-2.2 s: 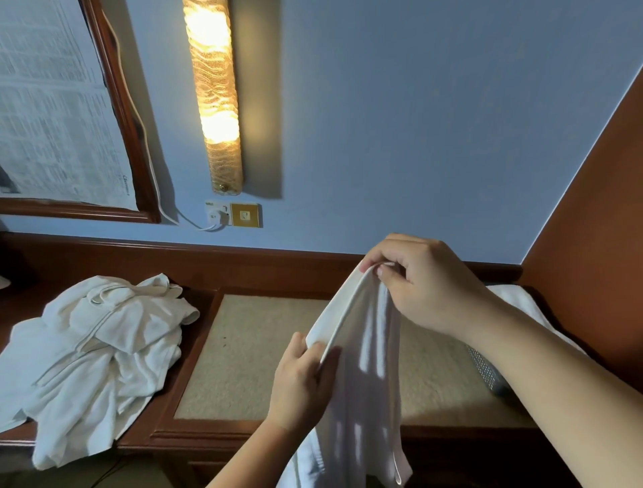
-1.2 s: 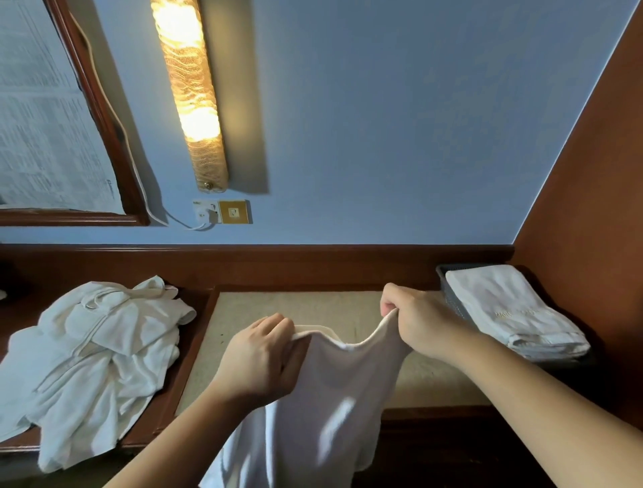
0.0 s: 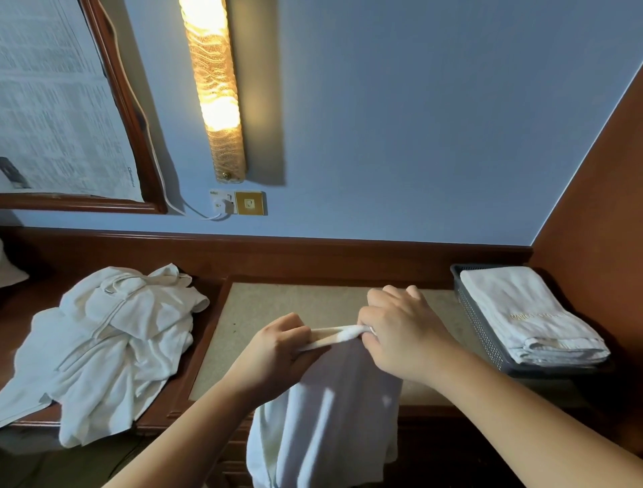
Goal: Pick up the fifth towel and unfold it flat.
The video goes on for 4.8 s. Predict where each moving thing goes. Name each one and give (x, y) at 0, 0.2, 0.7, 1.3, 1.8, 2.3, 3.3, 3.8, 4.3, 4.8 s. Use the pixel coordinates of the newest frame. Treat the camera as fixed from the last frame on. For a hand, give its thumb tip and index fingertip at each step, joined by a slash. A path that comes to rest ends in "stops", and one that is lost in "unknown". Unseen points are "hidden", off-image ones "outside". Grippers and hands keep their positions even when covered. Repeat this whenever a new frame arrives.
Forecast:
white towel: (330, 415) (335, 413) (349, 386) (326, 379) (314, 376) (316, 375) (304, 390) (333, 373) (334, 380) (343, 375)
left hand: (324, 342)/(308, 350) (314, 355)/(300, 365) (283, 362)/(292, 370) (248, 304)/(252, 296) (214, 289)/(222, 279) (223, 293)/(237, 284) (283, 295)/(285, 299) (279, 307)/(272, 299) (317, 310)/(308, 302) (300, 284)/(308, 285)
right hand: (369, 330)/(374, 339) (364, 334)/(368, 341) (396, 281)/(394, 284) (445, 308)/(446, 302) (423, 296)/(420, 294) (425, 275)/(402, 268) (310, 307)/(320, 316) (317, 282)/(341, 288) (351, 286)/(374, 286) (342, 291)/(358, 288)

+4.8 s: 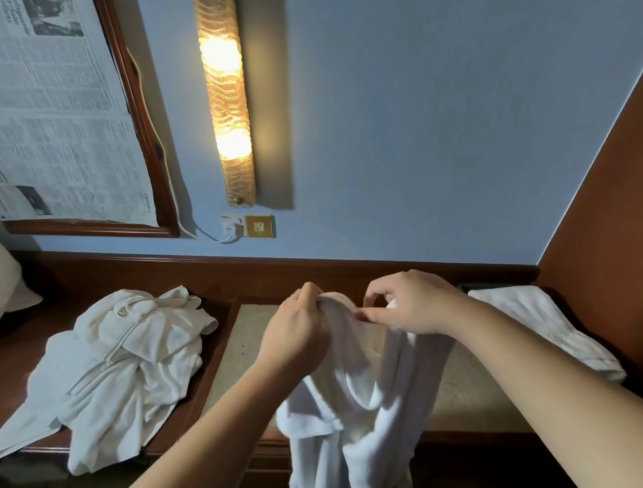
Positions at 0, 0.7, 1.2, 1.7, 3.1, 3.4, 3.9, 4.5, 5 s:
white towel: (357, 397) (344, 395) (355, 422) outside (366, 390) (355, 390) (346, 371) (339, 360) (340, 361)
left hand: (312, 306)/(320, 308) (268, 300)/(263, 309) (252, 322)/(249, 314) (199, 359)/(219, 346) (273, 344)/(274, 343) (269, 338)/(270, 341) (280, 299)/(279, 299) (275, 308)/(263, 302) (265, 291)/(253, 304)
right hand: (355, 314)/(369, 310) (431, 303)/(452, 314) (457, 331)/(493, 329) (500, 387)/(532, 389) (438, 331)/(444, 336) (421, 333)/(436, 339) (406, 301)/(422, 304) (387, 310)/(397, 301) (365, 316)/(376, 311)

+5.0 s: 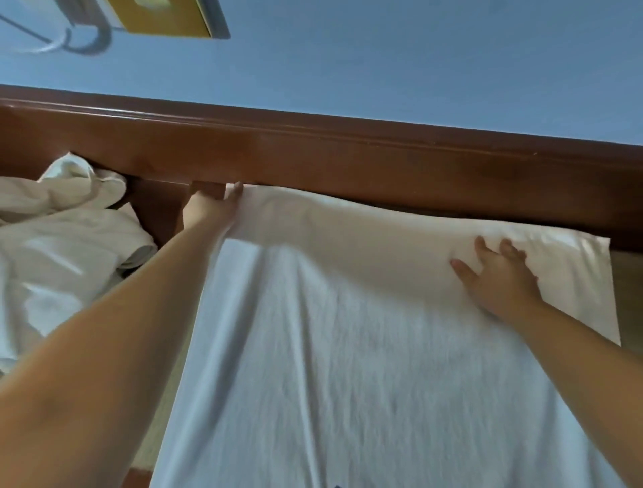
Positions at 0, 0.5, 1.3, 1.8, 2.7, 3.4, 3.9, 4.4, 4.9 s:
white towel: (387, 357) (395, 367) (373, 376) (358, 366) (332, 358) (332, 348) (329, 356) (340, 370) (382, 366)
left hand: (241, 183)/(222, 203) (227, 262)/(220, 284) (249, 248)/(237, 248) (243, 220)/(237, 222) (232, 209)/(232, 211) (214, 265)/(213, 272) (196, 311)/(198, 320) (175, 360)/(180, 365) (393, 398)/(364, 347)
right hand: (454, 258)/(479, 240) (459, 271)/(482, 245) (283, 285)/(294, 251) (275, 278)/(304, 259) (241, 210)/(247, 227) (251, 230)/(240, 232) (253, 225)/(237, 231) (247, 239)/(250, 211) (524, 294)/(535, 282)

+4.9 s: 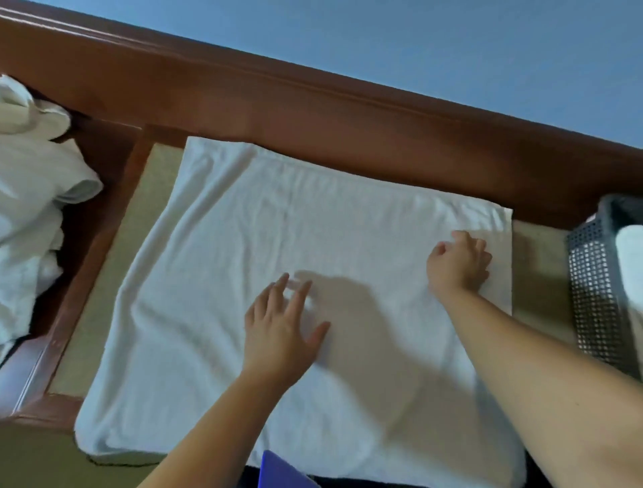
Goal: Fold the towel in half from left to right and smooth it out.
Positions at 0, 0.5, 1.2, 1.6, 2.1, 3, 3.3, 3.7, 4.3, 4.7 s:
white towel: (321, 302) (324, 305) (330, 305) (336, 310) (347, 340) (359, 374) (368, 381) (372, 364) (265, 356) (278, 310)
left hand: (328, 323)/(306, 282) (416, 352)/(397, 291) (427, 344)/(409, 292) (411, 353)/(394, 303) (399, 426)/(385, 368) (420, 484)/(422, 420) (404, 481)/(394, 426) (211, 472)/(185, 438) (108, 414)/(89, 420) (111, 397)/(97, 400)
right hand: (444, 247)/(454, 239) (492, 235)/(501, 243) (518, 224)/(522, 227) (500, 273)/(506, 280) (517, 429)/(516, 432) outside outside (297, 454)/(272, 425) (145, 322)/(115, 307) (175, 229)/(152, 219)

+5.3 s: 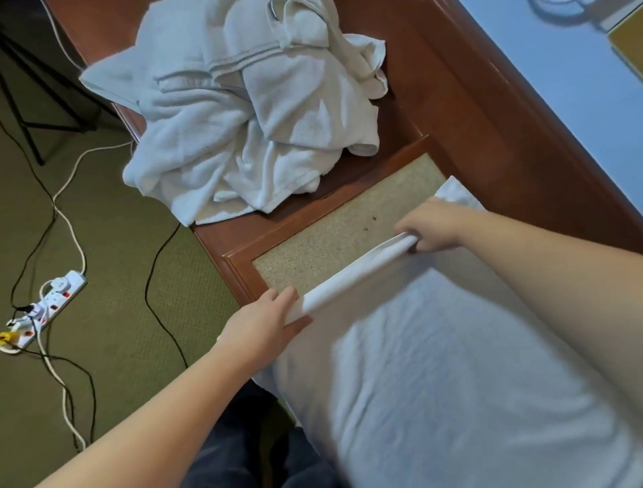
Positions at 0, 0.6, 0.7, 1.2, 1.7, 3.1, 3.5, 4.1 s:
white towel: (457, 357) (487, 418) (487, 428) (515, 472) (507, 453) (496, 458) (492, 454) (496, 463)
left hand: (308, 314)/(291, 305) (392, 440)/(380, 435) (420, 471)/(392, 450) (446, 362)/(466, 377) (458, 364)/(467, 357) (498, 361)/(497, 350) (520, 329)/(530, 341) (586, 362)/(584, 361)
right hand: (418, 246)/(420, 241) (589, 317)/(561, 303) (576, 341)/(564, 307) (434, 421)/(446, 421) (367, 428)/(377, 449) outside outside outside

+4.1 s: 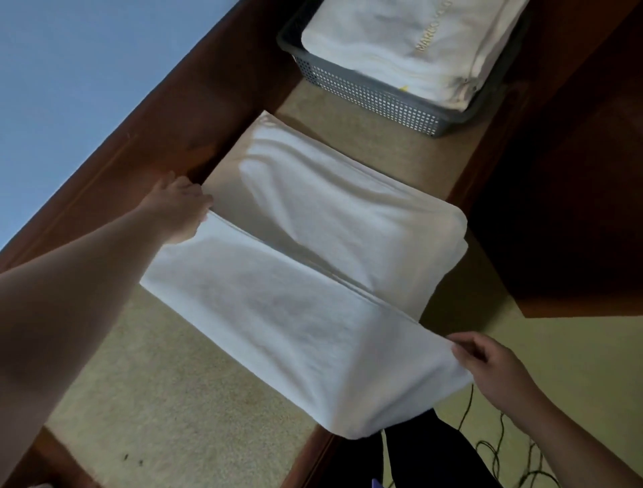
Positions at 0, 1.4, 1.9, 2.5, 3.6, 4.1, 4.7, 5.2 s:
white towel: (311, 272) (315, 262) (307, 257) (302, 256) (332, 266) (313, 270) (296, 303) (288, 305)
left hand: (202, 213)/(205, 210) (215, 204)/(216, 176) (293, 283)/(260, 253) (222, 260)/(194, 249) (381, 199)/(399, 170) (290, 174)/(287, 155) (169, 253)/(172, 245) (177, 234)/(157, 244)
right hand: (453, 347)/(447, 342) (460, 335)/(464, 322) (305, 343)/(294, 299) (296, 354)/(290, 318) (418, 228)/(444, 198) (415, 264)/(414, 250) (352, 398)/(333, 374) (347, 408)/(327, 381)

